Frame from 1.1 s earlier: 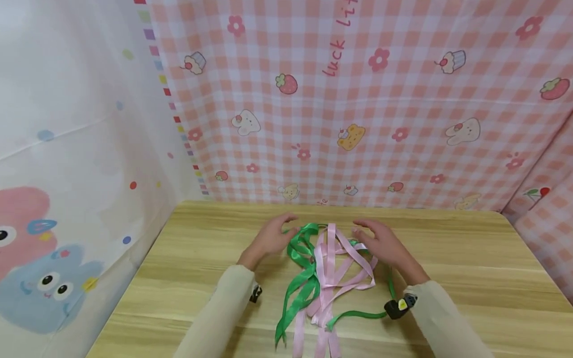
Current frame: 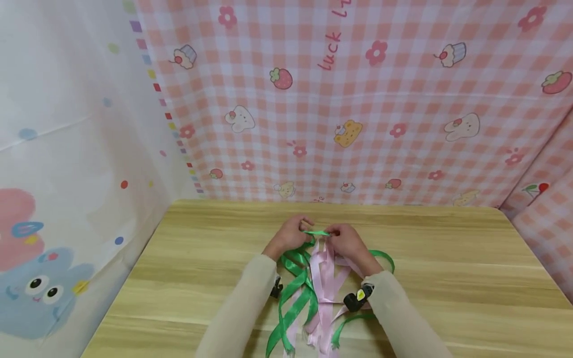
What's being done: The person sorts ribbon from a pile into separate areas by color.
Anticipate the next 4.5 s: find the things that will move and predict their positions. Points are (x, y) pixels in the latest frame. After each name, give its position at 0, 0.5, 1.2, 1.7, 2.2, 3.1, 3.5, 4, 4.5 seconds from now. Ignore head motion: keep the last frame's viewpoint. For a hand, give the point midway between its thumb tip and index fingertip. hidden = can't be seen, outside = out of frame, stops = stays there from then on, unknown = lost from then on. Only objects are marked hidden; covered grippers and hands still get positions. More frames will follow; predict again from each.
green satin ribbon: (322, 234) (339, 228) (359, 266) (354, 271) (364, 262) (364, 261) (360, 262) (351, 260) (340, 250)
left hand: (311, 229) (314, 224) (310, 248) (325, 261) (290, 256) (272, 243) (268, 245) (252, 240) (232, 231)
right hand: (323, 235) (334, 229) (347, 269) (342, 272) (381, 257) (398, 254) (405, 253) (419, 253) (447, 247)

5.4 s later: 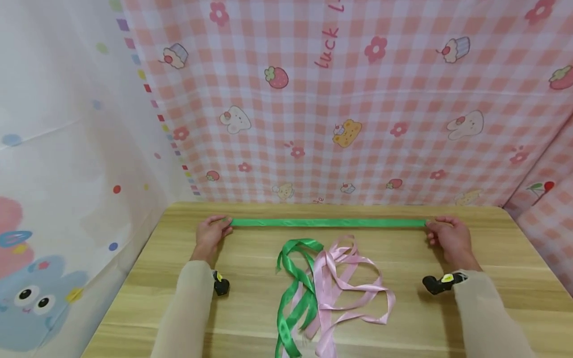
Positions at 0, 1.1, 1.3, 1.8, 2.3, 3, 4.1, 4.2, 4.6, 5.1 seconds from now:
green satin ribbon: (300, 243) (300, 243) (300, 243) (304, 244) (309, 256) (314, 248) (326, 269) (326, 269) (327, 275) (331, 271)
left hand: (231, 216) (229, 214) (257, 217) (296, 235) (298, 244) (293, 244) (242, 254) (241, 254) (241, 260) (234, 257)
right hand: (421, 219) (414, 216) (369, 220) (317, 241) (326, 254) (351, 241) (421, 258) (426, 260) (434, 265) (444, 259)

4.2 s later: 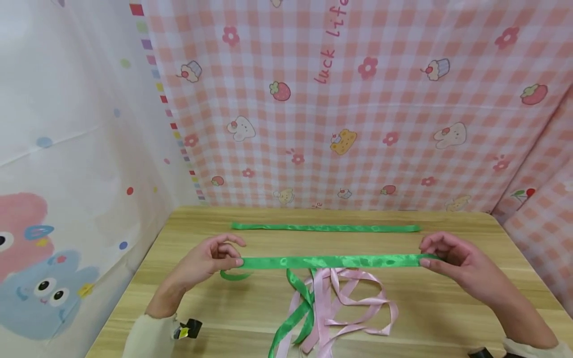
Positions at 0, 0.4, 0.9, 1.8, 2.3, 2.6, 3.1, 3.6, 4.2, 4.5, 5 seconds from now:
green satin ribbon: (324, 262) (325, 268) (328, 264) (328, 253) (323, 242) (322, 235) stops
left hand: (245, 251) (245, 256) (238, 254) (225, 243) (223, 234) (227, 230) (229, 226) (230, 227) (222, 226) (232, 232) (271, 249)
right hand: (414, 254) (422, 260) (431, 255) (434, 243) (423, 234) (414, 228) (413, 229) (413, 228) (412, 225) (363, 232) (317, 245)

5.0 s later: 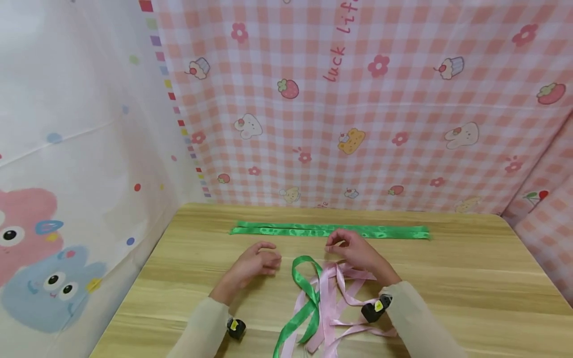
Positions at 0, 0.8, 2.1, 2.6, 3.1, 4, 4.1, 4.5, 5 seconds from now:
green satin ribbon: (304, 259) (304, 258) (318, 255) (323, 269) (324, 263) (324, 267) (326, 271) (332, 279) (334, 274)
left hand: (276, 248) (292, 259) (298, 250) (296, 260) (283, 248) (253, 251) (248, 254) (236, 260) (226, 253)
right hand: (323, 245) (312, 257) (329, 246) (339, 260) (351, 259) (388, 265) (398, 268) (427, 274) (447, 274)

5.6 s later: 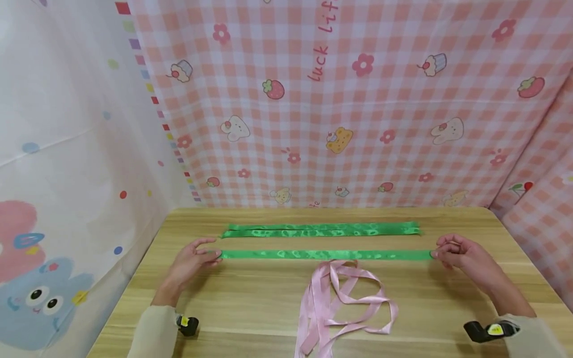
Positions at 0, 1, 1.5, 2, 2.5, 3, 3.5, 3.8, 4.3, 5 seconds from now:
green satin ribbon: (325, 255) (324, 234) (324, 232) (322, 233) (317, 232) (315, 243) stops
pink satin ribbon: (337, 266) (337, 266) (337, 266) (337, 266) (337, 266) (337, 266) (333, 266) (339, 270) (346, 277) (347, 277)
left hand: (220, 243) (228, 231) (227, 231) (226, 229) (218, 229) (278, 239) (324, 256) (326, 260) (336, 262) (346, 262)
right hand: (427, 246) (416, 231) (414, 230) (414, 230) (413, 233) (352, 249) (340, 261) (348, 264) (358, 268) (360, 273)

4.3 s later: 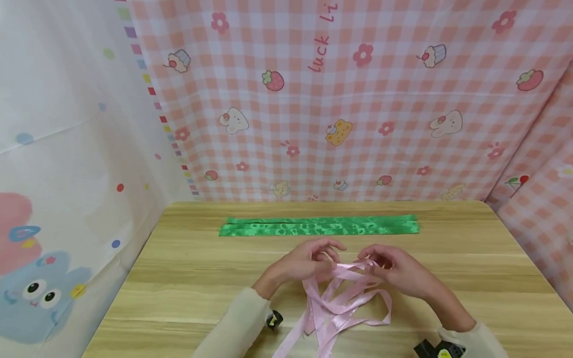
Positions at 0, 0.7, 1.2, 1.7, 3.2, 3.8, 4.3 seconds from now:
pink satin ribbon: (349, 266) (354, 262) (350, 246) (340, 245) (330, 249) (326, 253) (327, 256)
left hand: (336, 255) (346, 255) (329, 231) (291, 230) (227, 236) (219, 240) (218, 246)
right hand: (357, 260) (360, 265) (364, 249) (385, 239) (427, 242) (430, 244) (429, 247)

